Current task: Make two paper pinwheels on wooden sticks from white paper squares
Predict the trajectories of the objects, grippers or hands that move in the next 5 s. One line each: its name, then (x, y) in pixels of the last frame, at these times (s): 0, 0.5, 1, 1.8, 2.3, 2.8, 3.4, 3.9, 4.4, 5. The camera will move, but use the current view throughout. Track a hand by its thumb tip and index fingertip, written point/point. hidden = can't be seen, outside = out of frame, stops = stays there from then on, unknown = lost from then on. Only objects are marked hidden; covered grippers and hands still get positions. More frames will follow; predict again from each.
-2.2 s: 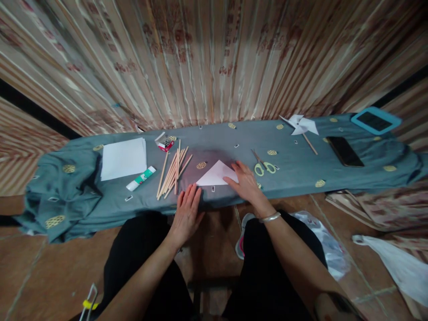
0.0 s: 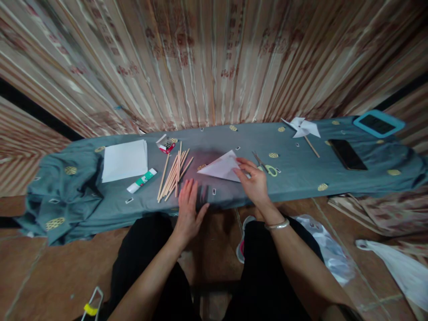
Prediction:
creased white paper square: (225, 169) (209, 175) (209, 172) (200, 157) (179, 144) (182, 142) (198, 145) (200, 148) stops
green-handled scissors: (264, 167) (264, 167) (264, 167) (256, 169) (210, 184) (218, 186) (222, 183) stops
left hand: (207, 203)/(199, 183) (200, 172)/(206, 167) (200, 169)/(205, 164) (185, 157)/(189, 152) (185, 155)/(180, 146) (192, 156)/(186, 148) (206, 163)/(200, 158) stops
right hand: (233, 170)/(231, 173) (206, 197)/(204, 185) (245, 169)/(244, 162) (257, 172)/(257, 169) (216, 193)/(213, 186) stops

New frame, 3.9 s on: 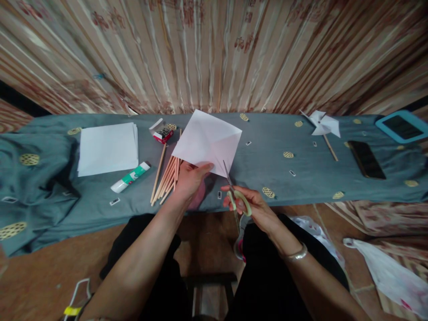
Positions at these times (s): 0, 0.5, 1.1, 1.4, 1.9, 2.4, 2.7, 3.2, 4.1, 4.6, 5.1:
creased white paper square: (209, 143) (210, 143) (210, 143) (210, 143) (217, 147) (216, 146) (219, 147) (221, 148) (224, 152) (224, 150) (201, 141)
green-handled scissors: (233, 192) (234, 193) (233, 192) (233, 193) (234, 191) (233, 191) (234, 191) (235, 190) (236, 189) (237, 188) (249, 199)
left hand: (217, 165)/(208, 156) (217, 166)/(208, 155) (216, 166)/(208, 156) (217, 166)/(207, 157) (219, 171)/(212, 157) (220, 171)/(212, 159) (222, 174)/(215, 161) (223, 175)/(217, 163) (226, 178)/(220, 168) (226, 178)/(221, 167) (205, 162)/(198, 150)
right hand: (233, 201)/(221, 190) (232, 203)/(222, 192) (229, 202)/(222, 192) (229, 202)/(221, 193) (228, 200)/(221, 193) (227, 200)/(221, 192) (229, 198)/(223, 193) (229, 198)/(226, 195) (229, 194)/(229, 199) (230, 194)/(229, 197) (245, 201)/(237, 199)

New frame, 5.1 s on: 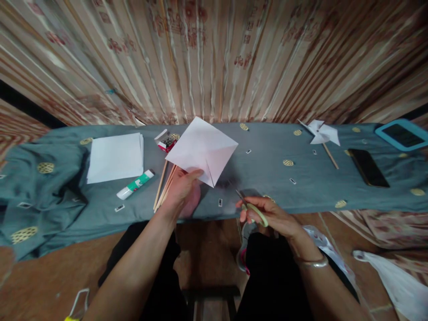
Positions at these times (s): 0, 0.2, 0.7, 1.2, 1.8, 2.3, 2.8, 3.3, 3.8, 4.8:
creased white paper square: (203, 151) (211, 161) (227, 171) (213, 165) (198, 154) (201, 156) (202, 157) (200, 157) (200, 158) (206, 161)
green-handled scissors: (249, 207) (281, 176) (260, 173) (243, 174) (230, 202) stops
left hand: (206, 171)/(200, 159) (207, 180)/(205, 167) (210, 177)/(214, 170) (212, 172)/(204, 160) (202, 169)/(191, 152) (206, 172)/(196, 153) (209, 172)/(198, 154) (208, 172)/(197, 155) (209, 172)/(197, 154) (210, 175)/(203, 160)
right hand: (245, 209)/(238, 206) (268, 182)/(265, 176) (246, 179)/(249, 173) (229, 179)/(234, 173) (223, 209)/(220, 210) (223, 208)/(220, 209) (223, 209)/(220, 211) (222, 212)/(221, 210) (220, 213)/(220, 210) (219, 215)/(221, 210)

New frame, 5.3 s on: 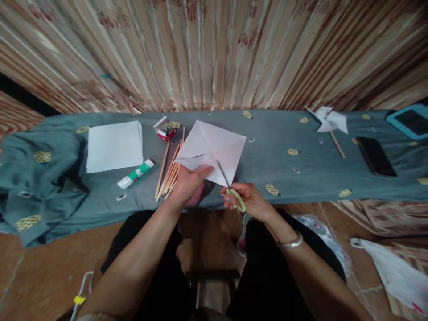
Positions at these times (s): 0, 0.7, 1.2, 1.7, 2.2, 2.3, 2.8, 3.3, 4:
creased white paper square: (212, 152) (212, 153) (214, 153) (213, 154) (202, 150) (198, 149) (229, 178) (234, 152) (196, 139)
green-handled scissors: (231, 190) (231, 190) (232, 189) (233, 190) (238, 197) (249, 197) (266, 160) (267, 156) (238, 188)
left hand: (216, 166)/(206, 146) (217, 168)/(208, 149) (219, 169)/(211, 150) (218, 170)/(212, 151) (208, 163)/(199, 146) (203, 162)/(194, 145) (217, 185)/(216, 174) (206, 155)/(221, 154) (194, 148)/(190, 135)
right hand: (220, 201)/(222, 197) (220, 200)/(222, 197) (219, 200)/(223, 198) (220, 200)/(223, 198) (234, 206)/(230, 206) (248, 206)/(239, 205) (257, 163)/(252, 160) (249, 159)/(252, 157) (233, 187)/(226, 192)

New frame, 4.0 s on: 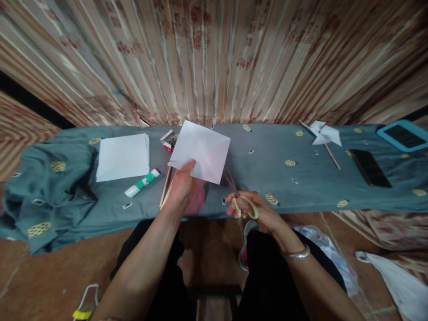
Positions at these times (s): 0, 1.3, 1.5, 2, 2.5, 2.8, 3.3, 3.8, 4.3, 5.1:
creased white paper square: (200, 152) (207, 154) (207, 154) (206, 154) (205, 154) (211, 157) (213, 158) (213, 158) (217, 160) (220, 162)
green-handled scissors: (239, 198) (232, 202) (232, 202) (231, 202) (231, 201) (232, 201) (232, 199) stops
left hand: (198, 159)/(195, 148) (203, 164)/(199, 150) (203, 164)/(198, 150) (202, 164)/(200, 150) (206, 166)/(202, 154) (213, 173)/(207, 161) (215, 174)/(209, 160) (215, 174)/(208, 165) (220, 176)/(214, 170) (221, 179)/(214, 168)
right hand: (235, 197)/(228, 201) (226, 204)/(222, 209) (225, 206)/(222, 210) (224, 209)/(223, 210) (223, 210)/(223, 210) (224, 207)/(223, 209) (223, 206)/(224, 208) stops

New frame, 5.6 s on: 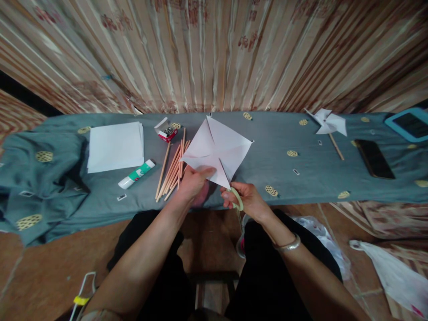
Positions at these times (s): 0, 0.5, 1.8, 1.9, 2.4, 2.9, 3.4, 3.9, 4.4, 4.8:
creased white paper square: (217, 151) (217, 150) (228, 182) (229, 181) (230, 161) (214, 158) (192, 145) (200, 148) stops
green-handled scissors: (231, 188) (232, 188) (263, 170) (264, 171) (260, 163) (247, 170) (231, 200) (225, 194) stops
left hand: (220, 170)/(213, 155) (219, 170)/(213, 155) (219, 186)/(219, 174) (218, 185)/(219, 173) (223, 166)/(222, 159) (208, 162)/(204, 154) (188, 153)/(183, 139) (195, 154)/(190, 140) (196, 155)/(193, 142) (197, 156)/(193, 142)
right hand: (218, 197)/(222, 196) (218, 197)/(224, 198) (252, 175)/(251, 171) (251, 178)/(250, 174) (245, 167)/(248, 164) (235, 173)/(237, 173) (223, 204)/(219, 208) (216, 198)/(216, 206) stops

